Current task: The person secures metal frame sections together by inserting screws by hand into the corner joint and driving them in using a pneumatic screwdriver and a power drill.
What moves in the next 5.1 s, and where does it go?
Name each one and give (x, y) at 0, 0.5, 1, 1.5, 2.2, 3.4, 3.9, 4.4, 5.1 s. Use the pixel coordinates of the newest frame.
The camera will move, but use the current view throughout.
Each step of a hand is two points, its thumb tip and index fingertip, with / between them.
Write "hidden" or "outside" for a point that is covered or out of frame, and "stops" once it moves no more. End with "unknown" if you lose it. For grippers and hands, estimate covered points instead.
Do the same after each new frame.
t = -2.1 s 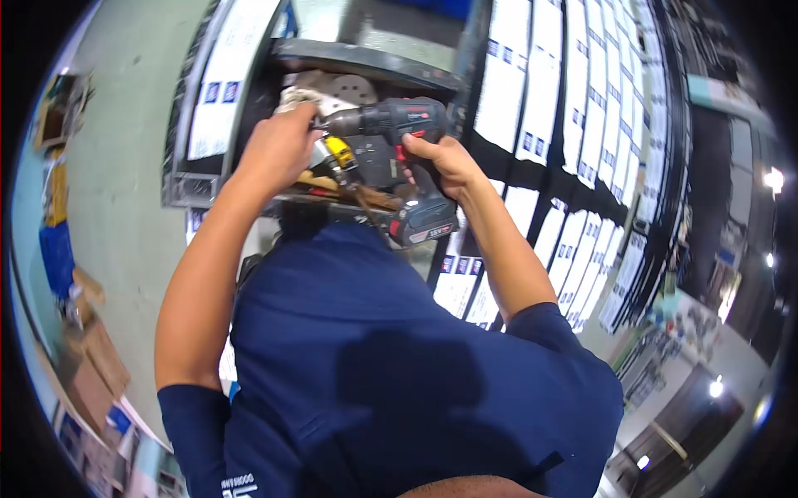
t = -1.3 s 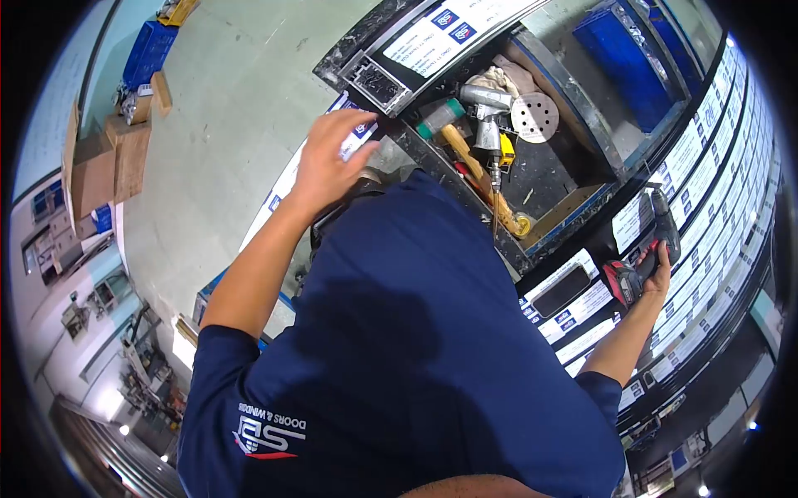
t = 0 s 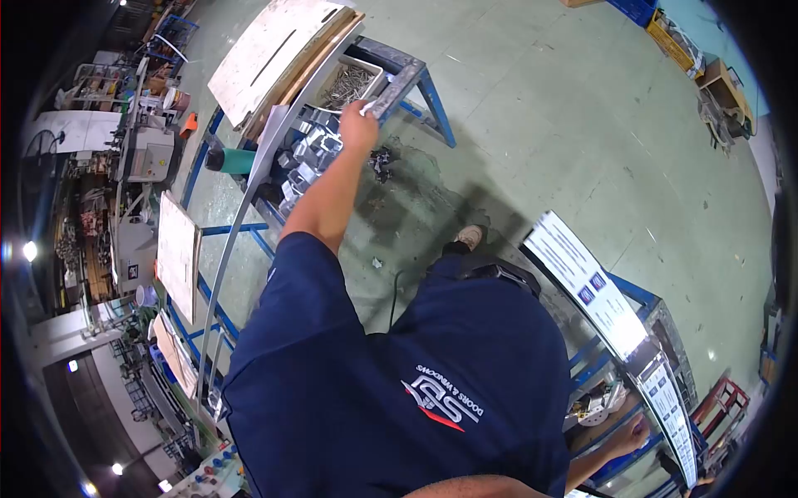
long silver screw: hidden hidden hidden (465, 75) (626, 381) (637, 359) (646, 358) (665, 366) (662, 366)
long silver screw: hidden hidden hidden hidden (648, 380) (664, 369) (663, 363) hidden hidden
left hand: (370, 111)/(364, 102) (365, 93)/(363, 86) (353, 83)/(352, 81) (455, 82)/(459, 84) (640, 373)/(636, 373) (646, 351)/(646, 345) (652, 355)/(651, 348) (666, 366)/(668, 364) (662, 362)/(665, 364)
right hand: (641, 414)/(644, 417) (578, 457)/(575, 464) (569, 443)/(566, 448) (619, 350)/(634, 347) (645, 384)/(646, 381) (661, 371)/(664, 371) (660, 367)/(663, 367) (653, 397)/(646, 406) (602, 455)/(591, 458)

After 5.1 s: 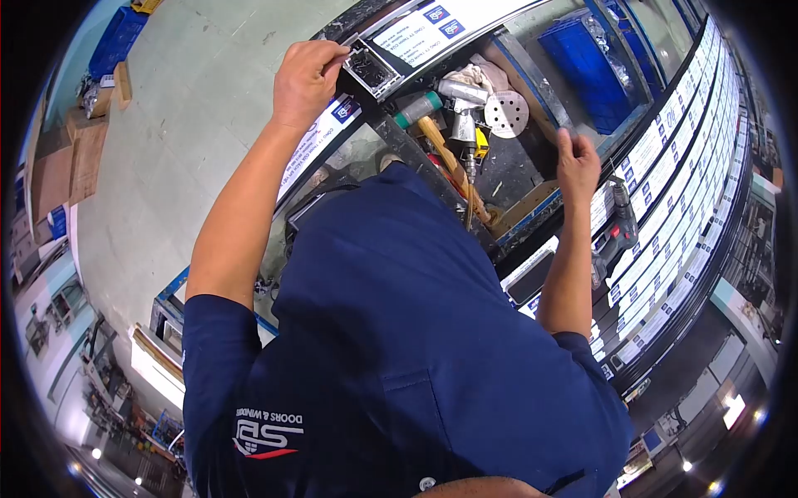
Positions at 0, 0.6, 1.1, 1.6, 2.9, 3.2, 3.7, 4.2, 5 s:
silver pneumatic screwdriver: (464, 107) (463, 101) (471, 87) (560, 119) (409, 35) (383, 14) (439, 38) (433, 37) (378, 33)
left hand: (341, 57)/(343, 51) (326, 86)/(350, 62) (324, 65)/(331, 38) (360, 57)/(365, 46) (349, 21)/(359, 5) outside outside outside (349, 58)/(355, 33)
right hand: (560, 131)/(564, 147) (451, 130)/(481, 129) (463, 112)/(470, 104) (539, 153)/(529, 123) (401, 69)/(434, 73) (381, 50)/(417, 53) (405, 47)/(422, 50) (402, 43)/(420, 51) (397, 44)/(416, 49)

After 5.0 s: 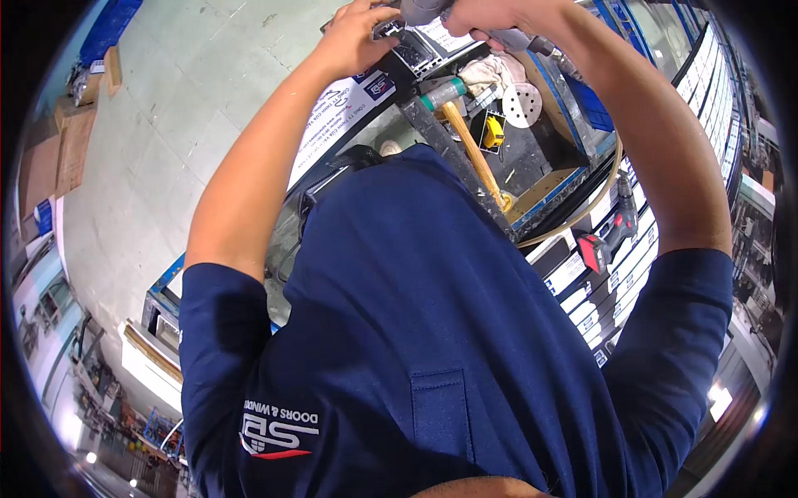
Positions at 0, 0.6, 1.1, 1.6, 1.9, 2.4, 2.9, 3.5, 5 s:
silver pneumatic screwdriver: (439, 12) (452, 0) (422, 9) (418, 12) (409, 16) (412, 18) (412, 19) outside (548, 64)
left hand: (393, 35)/(402, 10) (404, 16)/(413, 3) (388, 35)/(400, 19) (383, 37)/(398, 19) outside outside outside outside (446, 53)/(444, 42)
right hand: (459, 26)/(473, 34) (453, 7)/(463, 6) (436, 26)/(449, 26) (435, 33)/(451, 31) (438, 35)/(449, 32) (442, 27)/(455, 29) (446, 31)/(458, 36) (437, 42)/(445, 41) (538, 82)/(522, 78)

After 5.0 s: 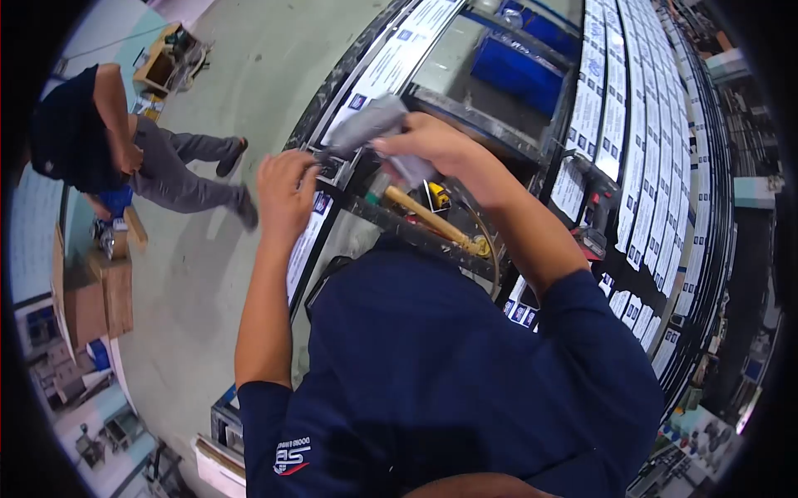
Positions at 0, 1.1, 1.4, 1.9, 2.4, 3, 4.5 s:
silver pneumatic screwdriver: (378, 128) (481, 185) (478, 194) stops
black smartphone: (542, 273) (542, 273) (542, 273) (542, 273) (542, 273) (542, 273) (427, 308)
left hand: (315, 169)/(311, 162) (315, 198)/(306, 202) (274, 167)/(278, 167) (308, 123)/(330, 152) (305, 125)/(337, 158) (293, 240)/(285, 224) (288, 243)/(276, 234)
right hand: (377, 148)/(378, 148) (477, 185)/(473, 190) (472, 194)/(465, 198) (466, 215)/(477, 214) (514, 301)/(545, 293) (540, 351)/(558, 358) (419, 331)/(419, 311)

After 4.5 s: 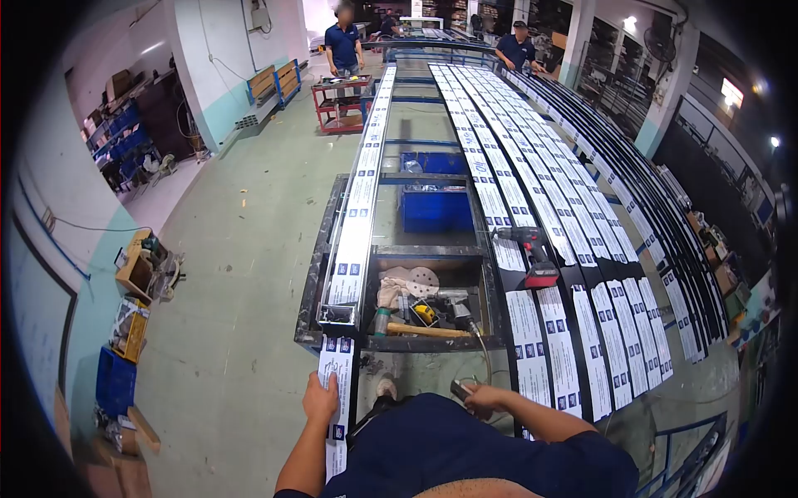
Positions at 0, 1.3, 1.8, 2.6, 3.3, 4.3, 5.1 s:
left hand: (333, 376)/(319, 375) (334, 375)/(319, 375) (333, 374)/(319, 375) (331, 374)/(317, 375) (331, 382)/(319, 379) (355, 353)/(304, 335) (358, 319)/(311, 314)
right hand: (465, 405)/(457, 393) (470, 429)/(463, 417) (475, 422)/(462, 411) (469, 414)/(461, 404) (462, 410)/(463, 406) (336, 325)/(336, 293) (342, 326)/(341, 304)

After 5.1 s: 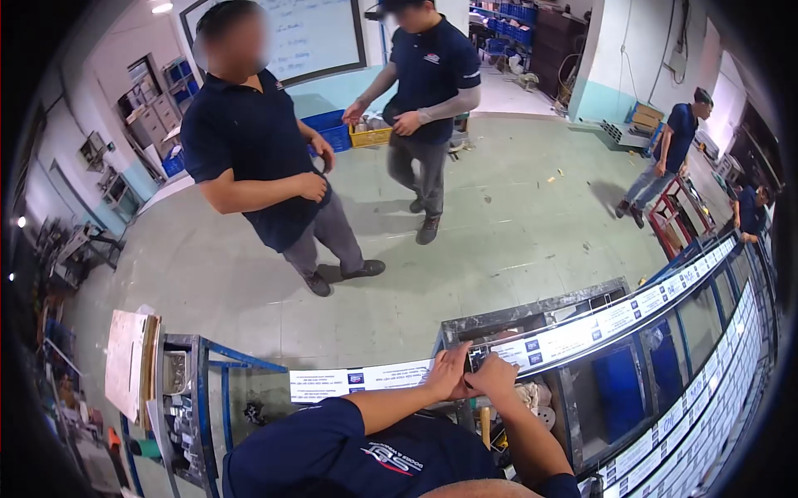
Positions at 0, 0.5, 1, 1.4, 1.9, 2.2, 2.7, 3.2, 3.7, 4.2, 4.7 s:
long metal frame assembly with white film: (549, 347) (539, 348) (534, 350) (544, 349) (534, 350) (533, 350) (531, 351) (531, 351) (550, 339) (542, 347) (534, 350)
left hand: (480, 388)/(470, 341) (480, 384)/(472, 340) (481, 389)/(476, 340) (477, 394)/(474, 341) (479, 384)/(474, 340) (478, 387)/(474, 341) (514, 331)/(496, 343) (516, 338)/(499, 347) (464, 374)/(458, 341) (461, 382)/(460, 345) (474, 385)/(468, 337)
right hand: (469, 375)/(492, 363) (470, 370)/(490, 362) (509, 403)/(510, 405) (502, 371)/(496, 384) (499, 375)/(495, 379) (500, 376)/(495, 381) (502, 375)/(494, 387) (499, 374)/(489, 389) (509, 344)/(503, 330) (493, 341)/(485, 342) (505, 365)/(502, 379)

